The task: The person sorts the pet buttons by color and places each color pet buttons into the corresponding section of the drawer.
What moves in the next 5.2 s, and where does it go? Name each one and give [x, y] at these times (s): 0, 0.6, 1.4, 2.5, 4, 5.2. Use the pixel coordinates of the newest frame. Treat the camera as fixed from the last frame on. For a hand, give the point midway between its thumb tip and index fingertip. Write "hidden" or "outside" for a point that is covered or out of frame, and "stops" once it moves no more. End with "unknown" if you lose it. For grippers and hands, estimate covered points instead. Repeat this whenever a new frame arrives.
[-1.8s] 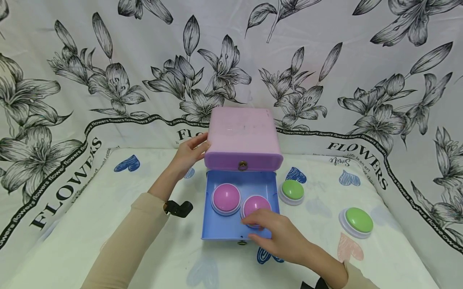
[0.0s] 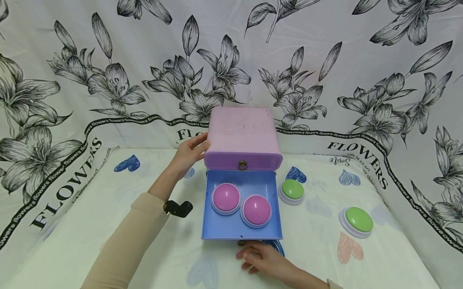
blue drawer: [242, 206] [241, 205] [242, 205] [240, 200] [240, 185] [241, 179]
right hand: [235, 254] [230, 254] [231, 251] [229, 238] [229, 202] [230, 188]

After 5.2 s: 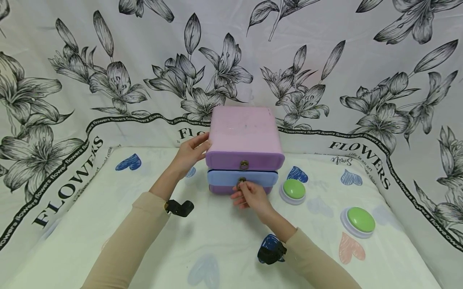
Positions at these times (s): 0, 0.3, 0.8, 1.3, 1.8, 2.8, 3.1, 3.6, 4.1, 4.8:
right hand: [232, 187] [232, 186] [232, 185] [231, 183] [231, 183] [242, 193] [240, 194] [239, 195] [232, 196] [231, 196]

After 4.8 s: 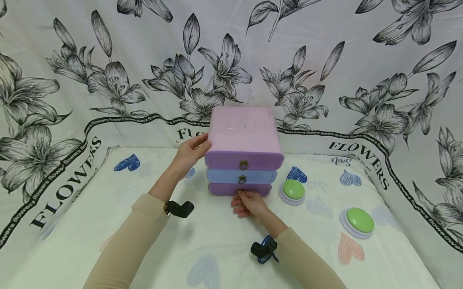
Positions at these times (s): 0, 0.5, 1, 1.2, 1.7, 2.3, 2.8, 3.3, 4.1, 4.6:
purple drawer: [239, 189] [240, 192] [239, 195] [239, 197] [239, 201] [239, 205] [240, 209] [240, 212] stops
right hand: [231, 197] [230, 202] [230, 209] [230, 214] [231, 222] [230, 232] [232, 241] [232, 250] [231, 256] [237, 260]

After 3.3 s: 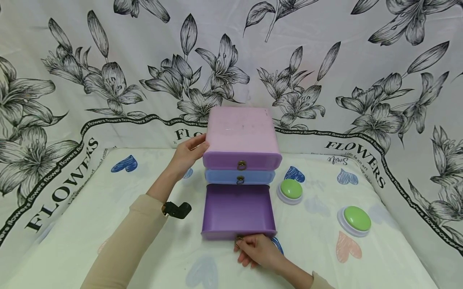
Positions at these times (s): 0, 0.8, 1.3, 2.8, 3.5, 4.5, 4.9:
right hand: [230, 250] [230, 256] [235, 260] [287, 184] [291, 186] stops

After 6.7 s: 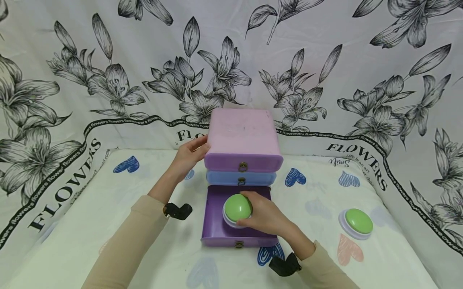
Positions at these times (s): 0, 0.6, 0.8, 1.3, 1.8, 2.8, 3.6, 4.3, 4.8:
green pet button: [237, 210] [223, 213] stops
right hand: [234, 210] [218, 213] [217, 212] [217, 211] [219, 213] [236, 198] [294, 187] [334, 190] [349, 205]

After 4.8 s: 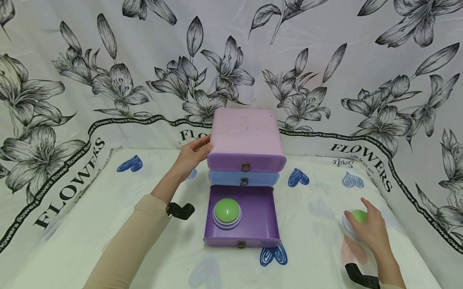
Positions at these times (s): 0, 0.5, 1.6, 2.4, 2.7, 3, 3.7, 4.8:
green pet button: [357, 222] [358, 223] [356, 217] [322, 200] [309, 197] [295, 196] [265, 204] [255, 217]
right hand: [353, 206] [360, 216] [357, 215] [320, 197] [306, 194] [292, 193] [261, 202] [248, 217]

